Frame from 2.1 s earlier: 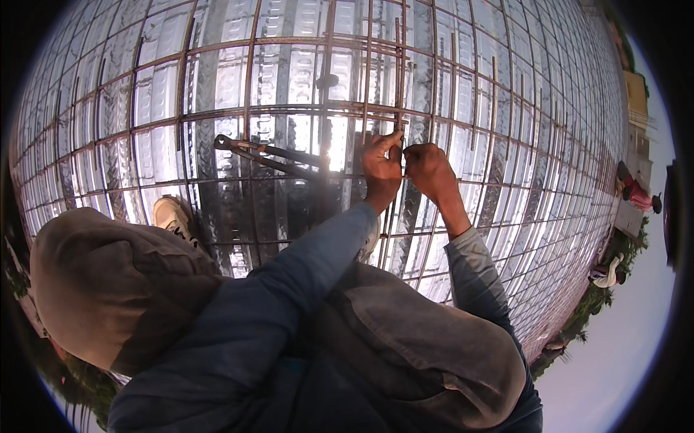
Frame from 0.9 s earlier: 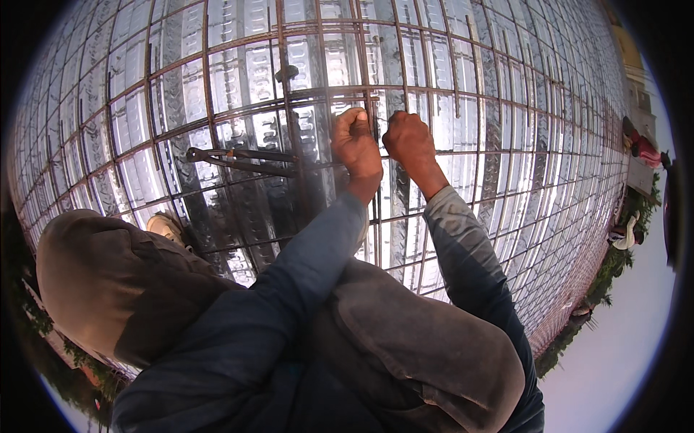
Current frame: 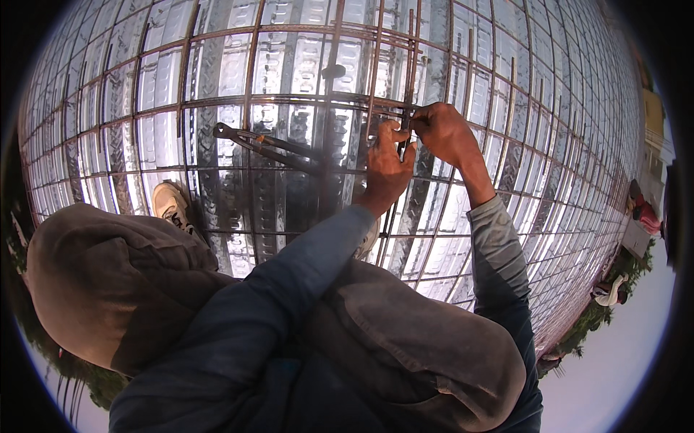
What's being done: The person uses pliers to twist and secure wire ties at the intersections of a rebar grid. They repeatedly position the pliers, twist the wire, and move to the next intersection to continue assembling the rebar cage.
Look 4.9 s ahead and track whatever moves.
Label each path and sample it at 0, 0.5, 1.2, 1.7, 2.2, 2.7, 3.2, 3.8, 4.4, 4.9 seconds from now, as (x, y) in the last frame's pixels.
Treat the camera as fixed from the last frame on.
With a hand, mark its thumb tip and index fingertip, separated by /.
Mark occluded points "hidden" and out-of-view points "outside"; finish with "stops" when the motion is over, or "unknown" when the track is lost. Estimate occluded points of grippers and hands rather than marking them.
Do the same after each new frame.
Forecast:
long-handled steel pliers: (267, 146) (267, 146) (267, 146) (267, 146) (267, 146) (267, 146) (267, 146) (291, 123) (446, 142) (451, 153)
thin tie wire: (410, 122) (421, 131) (416, 117) (411, 128) (404, 147) hidden hidden hidden hidden hidden
left hand: (407, 146)/(401, 120) (415, 139)/(415, 135) (405, 140)/(407, 117) (402, 143)/(406, 125) (402, 147)/(408, 135) (408, 158)/(410, 132) (422, 203)/(426, 170) (436, 172)/(437, 170) (435, 170)/(435, 155) (430, 169)/(430, 157)
right hand: (418, 123)/(415, 126) (435, 129)/(442, 133) (432, 121)/(436, 123) (427, 138)/(430, 145) (400, 171)/(407, 163) (423, 250)/(436, 239) (292, 164)/(293, 127) (313, 173)/(313, 159) (484, 165)/(486, 154) (487, 182)/(485, 177)

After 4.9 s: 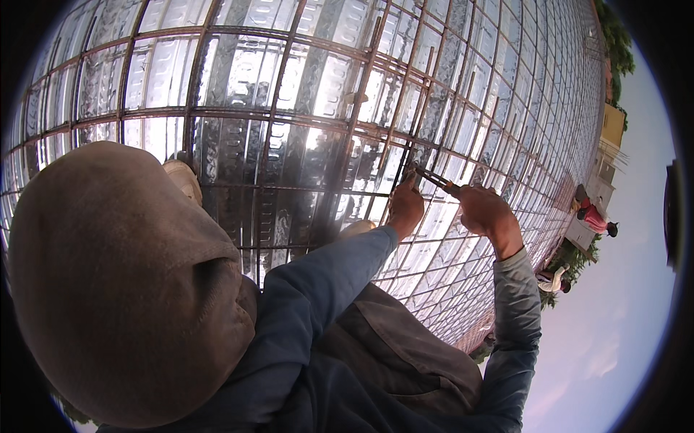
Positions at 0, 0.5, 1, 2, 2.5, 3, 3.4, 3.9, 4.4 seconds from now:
long-handled steel pliers: (447, 187) (450, 183) (446, 201) (438, 194) (439, 197) (417, 204) (426, 202) (411, 214) (433, 198)
left hand: (414, 187)/(412, 174) (415, 191)/(416, 181) (417, 176)/(425, 185) (444, 171)/(446, 185) (440, 172)/(442, 185) (430, 188)/(430, 195) (432, 182)/(435, 191) (427, 190)/(435, 204) (442, 177)/(442, 191)
right hand: (468, 210)/(466, 204) (476, 199)/(465, 191) (449, 220)/(454, 224) (456, 221)/(460, 219) (456, 220)/(464, 210) (423, 230)/(428, 226) (425, 235)/(427, 237) (403, 237)/(402, 240) (434, 236)/(437, 233)

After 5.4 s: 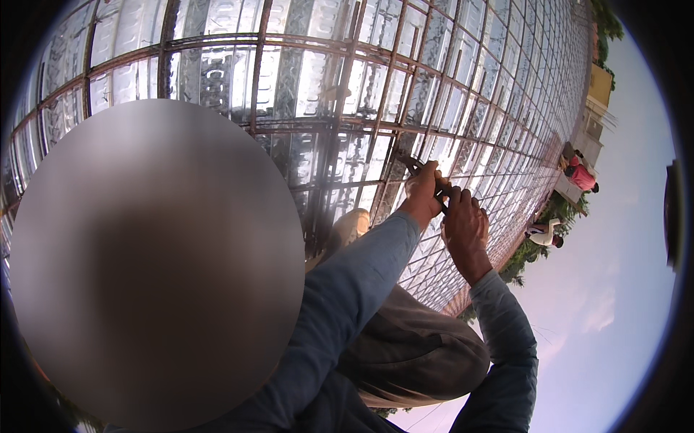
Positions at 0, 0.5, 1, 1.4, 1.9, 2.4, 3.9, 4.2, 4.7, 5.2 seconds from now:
long-handled steel pliers: (432, 182) (434, 189) (438, 194) (439, 194) (438, 198) (435, 196) (474, 54) (534, 82) (474, 59) (480, 69)
left hand: (438, 162)/(434, 174) (435, 160)/(430, 176) (437, 162)/(440, 172) (430, 169)/(433, 176) (433, 169)/(436, 176) (418, 165)/(424, 171) (386, 119)/(389, 115) (391, 89)/(384, 83) (384, 76)/(377, 73) (402, 56)/(400, 54)
right hand: (446, 209)/(454, 193) (439, 216)/(441, 219) (440, 222)/(441, 227) (442, 221)/(440, 216) (438, 217)/(439, 222) (431, 212)/(428, 213) (484, 84)/(478, 63) (525, 91)/(522, 75) (458, 72)/(467, 67) (454, 85)/(435, 63)

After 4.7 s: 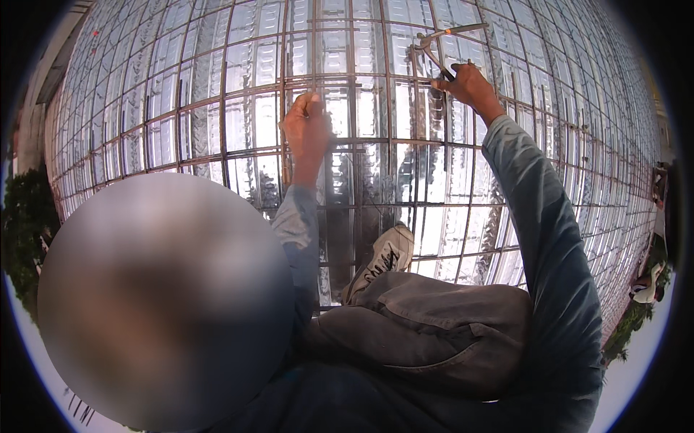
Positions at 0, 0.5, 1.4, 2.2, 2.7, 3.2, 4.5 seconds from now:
thin tie wire: hidden (309, 63) (376, 121) (376, 124) (376, 129) (370, 134) (353, 136)
left hand: (317, 94)/(322, 96) (293, 68)/(299, 68) (351, 158)/(349, 151) (364, 151)/(361, 147) (361, 155)/(356, 150) (356, 153)/(352, 151) (346, 151)/(346, 149)
right hand: (441, 74)/(454, 66) (348, 66)/(330, 59) (379, 109)/(378, 106) (392, 111)/(391, 110) (390, 114)/(393, 115) (394, 119)/(393, 116) (372, 123)/(368, 119)

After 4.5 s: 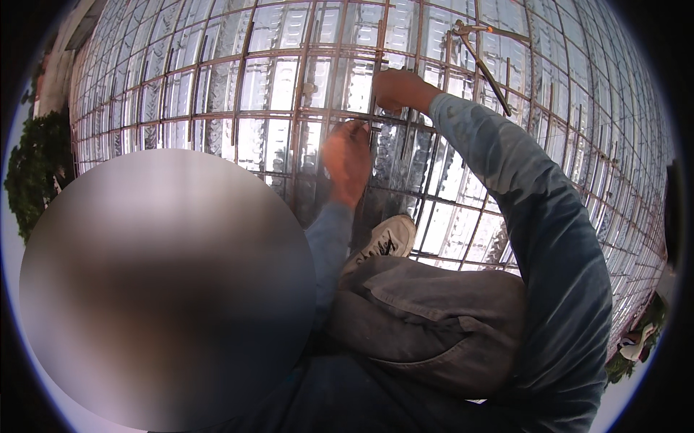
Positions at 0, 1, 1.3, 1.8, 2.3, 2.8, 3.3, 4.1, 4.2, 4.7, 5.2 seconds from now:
long-handled steel pliers: (485, 54) (485, 54) (485, 54) (485, 54) (485, 54) (485, 54) (485, 54) (499, 56) (498, 54) (563, 33) outside
thin tie wire: (371, 115) (380, 119) (393, 117) (394, 117) (385, 113) (403, 115) (394, 126) (406, 140) (405, 138) stops
left hand: (361, 128)/(360, 126) (374, 113)/(374, 108) (385, 127)/(389, 119) (402, 119)/(395, 117) (392, 120)/(381, 115) (387, 119)/(390, 115) (379, 113)/(387, 123) (410, 138)/(421, 153) (407, 138)/(424, 153) (391, 131)/(411, 137) (408, 135)/(414, 142)
right hand: (393, 105)/(389, 100) (382, 119)/(396, 123) (400, 129)/(402, 135) (396, 114)/(401, 113) (388, 104)/(397, 99) (416, 105)/(429, 102) (401, 153)/(403, 168) (498, 65)/(496, 47) (500, 62)/(497, 47) (585, 21)/(574, 28) outside

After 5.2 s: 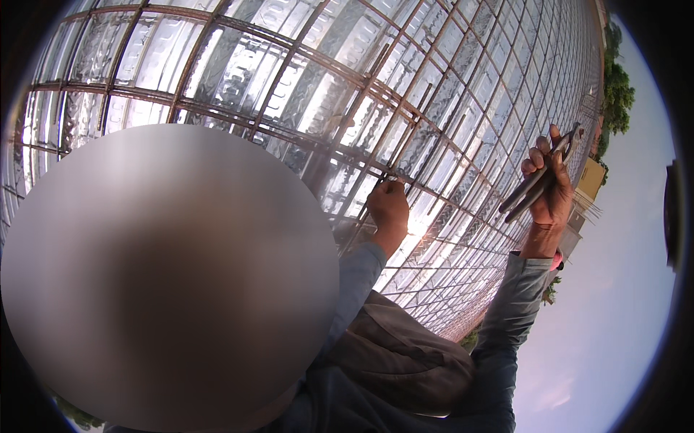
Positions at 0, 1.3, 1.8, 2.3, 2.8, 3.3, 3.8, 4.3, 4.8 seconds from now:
long-handled steel pliers: (544, 173) (422, 216) (426, 220) (425, 214) (417, 216) (421, 223) (426, 220) (428, 212) (428, 211)
left hand: (397, 181)/(398, 187) (404, 189)/(410, 198) (406, 189)/(414, 200) (421, 195)/(430, 205) (426, 194)/(427, 209) (426, 194)/(426, 204) (425, 194)/(421, 202) (422, 183)/(427, 194) (429, 184)/(425, 196)
right hand: (557, 163)/(545, 137) (412, 212)/(419, 219) (415, 229)/(419, 224) (432, 253)/(445, 219) (423, 250)/(426, 241) (451, 285)/(445, 288) (439, 256)/(452, 228) (446, 234)/(450, 230) (442, 237)/(449, 228)

